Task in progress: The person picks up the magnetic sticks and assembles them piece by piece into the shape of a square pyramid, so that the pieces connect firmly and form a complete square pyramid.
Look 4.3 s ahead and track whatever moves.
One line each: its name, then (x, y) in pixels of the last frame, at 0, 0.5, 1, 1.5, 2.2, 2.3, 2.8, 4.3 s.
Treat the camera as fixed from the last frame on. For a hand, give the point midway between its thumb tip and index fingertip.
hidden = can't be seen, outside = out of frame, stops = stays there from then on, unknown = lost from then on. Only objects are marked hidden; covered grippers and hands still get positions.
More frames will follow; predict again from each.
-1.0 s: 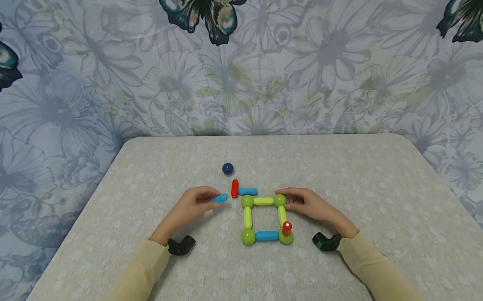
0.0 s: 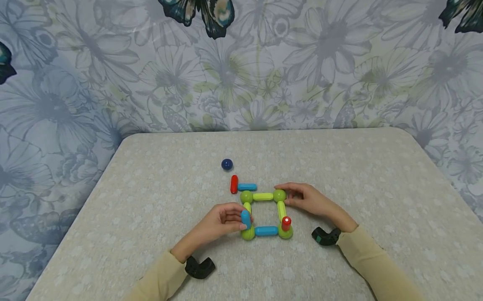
blue magnetic stick: (246, 219) (246, 220) (247, 222) (259, 233) (289, 221) stops
red magnetic stick: (234, 184) (234, 184) (234, 184) (234, 184) (234, 184) (234, 184) (234, 184) (254, 213)
red magnetic stick: (286, 223) (286, 223) (287, 225) (295, 216) (287, 185) stops
left hand: (241, 221) (231, 195) (240, 197) (239, 210) (247, 228) (247, 227) (230, 183) (250, 205)
right hand: (275, 195) (284, 205) (276, 229) (283, 221) (278, 190) stops

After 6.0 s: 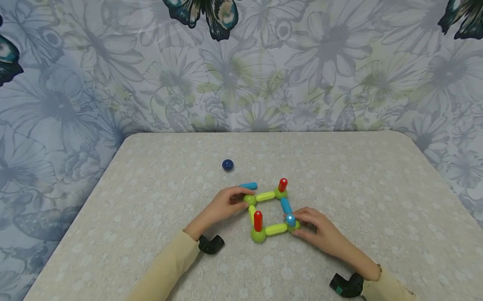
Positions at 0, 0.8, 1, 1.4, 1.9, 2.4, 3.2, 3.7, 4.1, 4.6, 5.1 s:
blue magnetic stick: (291, 221) (294, 198) (294, 191) stops
red magnetic stick: (258, 221) (281, 223) (287, 218) (287, 218) (287, 218) (287, 218) (287, 218) (287, 218) (287, 218) (283, 212) (282, 211)
blue magnetic stick: (248, 186) (248, 186) (248, 186) (248, 186) (247, 185) (239, 185) (251, 208) (254, 212) (257, 214) (260, 214) (261, 213)
red magnetic stick: (283, 185) (260, 182) stops
left hand: (246, 200) (243, 219) (246, 221) (236, 194) (242, 184) (233, 182) (248, 201) (253, 208) (254, 213) (258, 213) (259, 212)
right hand: (283, 224) (284, 198) (283, 192) (283, 191) (283, 190) (283, 190) (282, 190) (280, 190) (289, 206) (275, 216) (275, 214)

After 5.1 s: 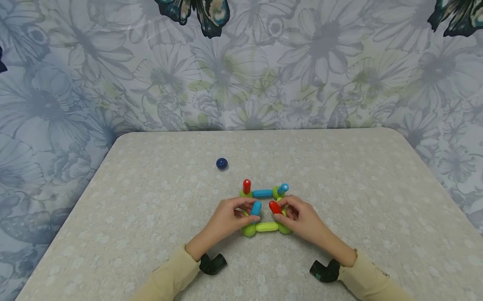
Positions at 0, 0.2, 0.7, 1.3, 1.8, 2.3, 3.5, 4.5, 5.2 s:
blue magnetic stick: (283, 189) (283, 189) (283, 189) (280, 191) (275, 193) stops
red magnetic stick: (247, 186) (247, 186) (247, 186) (249, 189) (254, 194) stops
dark blue magnetic ball: (222, 163) (222, 163) (222, 163) (222, 163) (222, 163) (222, 163) (231, 169) (265, 196) (267, 199)
left hand: (253, 211) (253, 211) (246, 202) (246, 190) (250, 194) (252, 195) (228, 170) (260, 196) (255, 212)
right hand: (269, 212) (270, 211) (276, 205) (270, 191) (266, 194) stops

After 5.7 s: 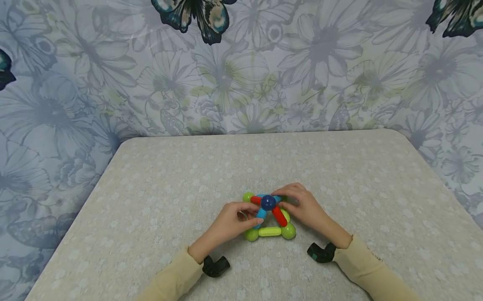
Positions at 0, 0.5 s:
right hand: (269, 200) (272, 215)

